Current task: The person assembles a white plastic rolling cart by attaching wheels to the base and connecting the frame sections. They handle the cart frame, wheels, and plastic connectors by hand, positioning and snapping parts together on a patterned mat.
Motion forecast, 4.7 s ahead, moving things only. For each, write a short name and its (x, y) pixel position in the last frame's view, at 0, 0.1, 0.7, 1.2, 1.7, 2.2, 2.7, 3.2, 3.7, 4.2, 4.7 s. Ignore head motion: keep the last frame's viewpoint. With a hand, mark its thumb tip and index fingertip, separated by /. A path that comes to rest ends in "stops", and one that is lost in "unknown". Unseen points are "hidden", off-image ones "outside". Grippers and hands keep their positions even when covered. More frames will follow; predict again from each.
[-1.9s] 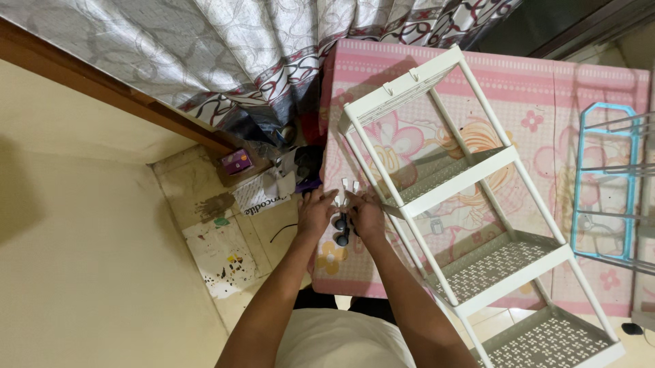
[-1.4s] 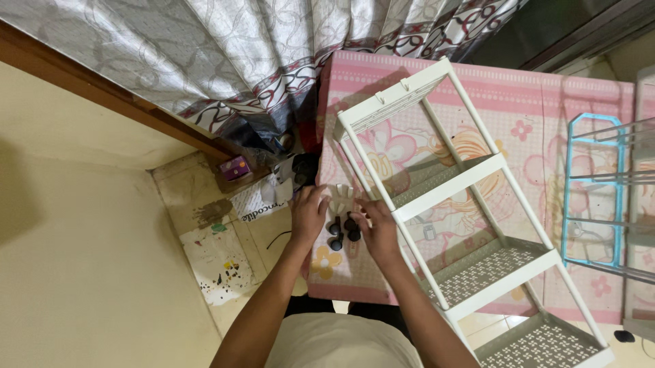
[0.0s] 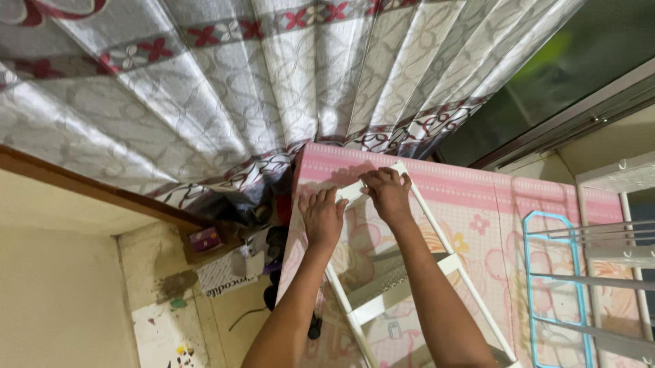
small white plastic hook: hidden hidden hidden (338, 193) (338, 202) (288, 273) (287, 297) (296, 287) (295, 285) (292, 280) (292, 280)
small white plastic hook: (364, 187) (364, 187) (362, 183) (363, 182) (358, 202) (309, 283) (306, 293) (307, 290) (307, 287) stops
left hand: (346, 202)/(335, 188) (345, 202)/(336, 188) (348, 198)/(337, 187) (345, 197)/(332, 187) (343, 212)/(333, 194) (290, 285)/(288, 265) (285, 307)/(286, 290) (293, 295)/(295, 278) (295, 296)/(295, 275) (286, 320)/(284, 299) outside/(312, 356)
right hand: (363, 190)/(361, 178) (363, 190)/(362, 178) (361, 188)/(361, 177) (360, 188)/(364, 176) (356, 212)/(362, 194) (306, 293)/(310, 271) (303, 316)/(303, 299) (308, 304)/(308, 285) (308, 300)/(309, 279) (301, 324)/(309, 304) outside

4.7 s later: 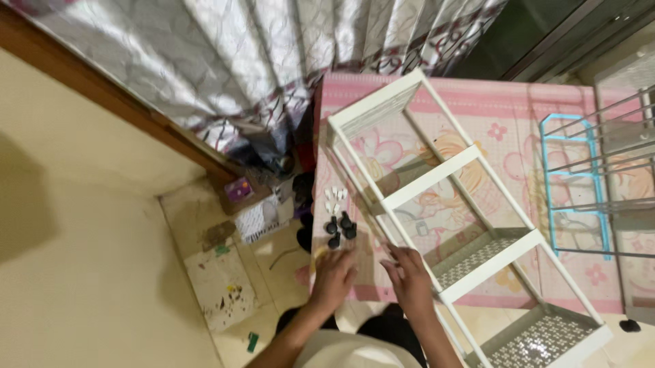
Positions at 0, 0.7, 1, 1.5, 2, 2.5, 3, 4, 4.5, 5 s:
white plastic tiered cart frame: (452, 223) (446, 216) (435, 210) (427, 208) (439, 183) (439, 181) (441, 187) (445, 187) (444, 189) (460, 197)
left hand: (354, 267)/(355, 245) (462, 330)/(433, 289) (469, 335)/(430, 293) (434, 327)/(410, 287) (395, 276)/(386, 243) (391, 268)/(384, 236) (402, 269)/(393, 242) (427, 233)/(446, 215) (427, 234)/(445, 216) (401, 255)/(404, 236)
right hand: (382, 264)/(388, 244) (554, 297)/(557, 279) (557, 290)/(561, 270) (539, 291)/(541, 275) (514, 293)/(519, 276) (506, 290)/(511, 272) (500, 278)/(498, 268) (494, 228)/(488, 234) (494, 230)/(492, 237) (493, 265)/(505, 250)

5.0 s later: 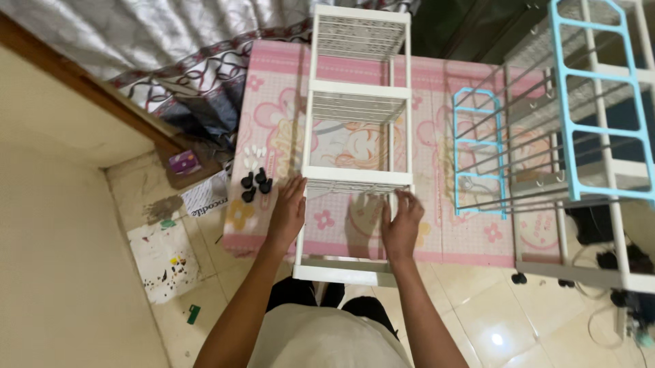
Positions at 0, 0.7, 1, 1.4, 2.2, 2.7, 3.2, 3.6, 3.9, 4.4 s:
white plastic tiered cart frame: (356, 143) (352, 139) (350, 138) (358, 143) (360, 143) (361, 146) (365, 141) (376, 125) stops
left hand: (303, 198)/(305, 179) (288, 185)/(287, 170) (290, 166)/(297, 160) (303, 166)/(313, 164) (305, 168)/(316, 167) (303, 202)/(309, 188) (300, 230)/(304, 219) (316, 229)/(322, 225) (333, 228)/(334, 222) (351, 236)/(350, 227)
right hand: (385, 208)/(397, 194) (308, 187)/(314, 184) (304, 177)/(303, 187) (310, 182)/(312, 188) (309, 177)/(311, 184) (306, 225)/(319, 214) (305, 235)/(314, 223) (354, 233)/(357, 218) (401, 232)/(398, 216) (421, 224)/(415, 211)

